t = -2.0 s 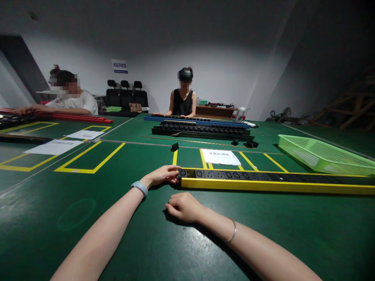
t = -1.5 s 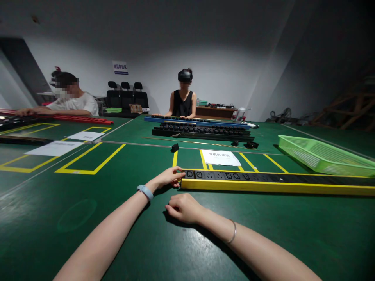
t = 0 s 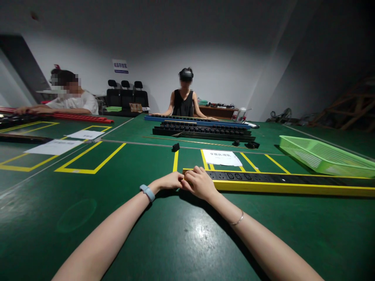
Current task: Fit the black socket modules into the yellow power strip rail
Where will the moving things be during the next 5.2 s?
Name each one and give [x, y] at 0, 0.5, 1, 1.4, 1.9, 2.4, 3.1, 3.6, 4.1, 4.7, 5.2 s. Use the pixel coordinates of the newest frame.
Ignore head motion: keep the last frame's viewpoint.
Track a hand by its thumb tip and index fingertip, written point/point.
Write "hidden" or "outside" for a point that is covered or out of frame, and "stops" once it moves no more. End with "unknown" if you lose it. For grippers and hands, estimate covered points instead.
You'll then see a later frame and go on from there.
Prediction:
black three-pin socket module: [176, 147] [176, 147] [176, 147] [176, 147] [176, 147] [176, 147] [177, 147] [175, 149] [171, 152] stops
left hand: [186, 189]/[185, 189] [185, 188]/[186, 190] [185, 188]/[188, 189] [186, 188]/[182, 189] [189, 189]/[184, 189] [179, 181]/[179, 184] [176, 154]/[177, 148] [174, 151]/[174, 152] [170, 155]/[168, 149] [174, 156]/[170, 148] [176, 154]/[171, 150]
right hand: [183, 181]/[186, 181] [185, 177]/[188, 182] [185, 175]/[189, 183] [191, 173]/[194, 183] [196, 173]/[197, 182] [192, 181]/[196, 192] [169, 209]/[177, 214] stops

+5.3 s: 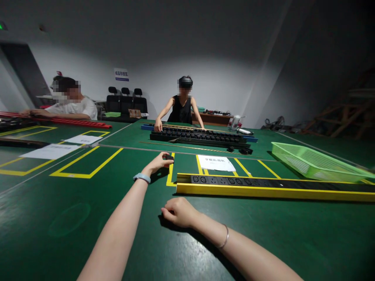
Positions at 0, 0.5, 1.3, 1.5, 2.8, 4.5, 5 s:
yellow power strip rail: [275, 190] [275, 190] [275, 190] [275, 190] [275, 190] hidden [301, 195]
black three-pin socket module: [168, 158] [169, 173] [172, 178] [172, 178] [174, 177] hidden [184, 179]
left hand: [175, 161]/[171, 155] [174, 181]/[174, 171] [176, 185]/[176, 174] stops
right hand: [163, 212]/[170, 218] [163, 211]/[170, 218] [163, 211]/[170, 218] [163, 211]/[170, 219] [163, 211]/[170, 218] [176, 208]/[182, 217] [199, 207]/[206, 218]

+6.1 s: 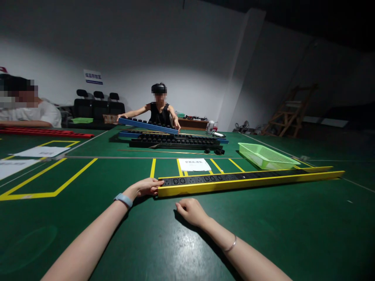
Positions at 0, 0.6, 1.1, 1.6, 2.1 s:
yellow power strip rail: [248, 181] [251, 181] [221, 182] stops
left hand: [165, 181]/[159, 187] [166, 179]/[157, 188] [153, 178]/[149, 181] [139, 175]/[136, 169] [137, 176]/[134, 170]

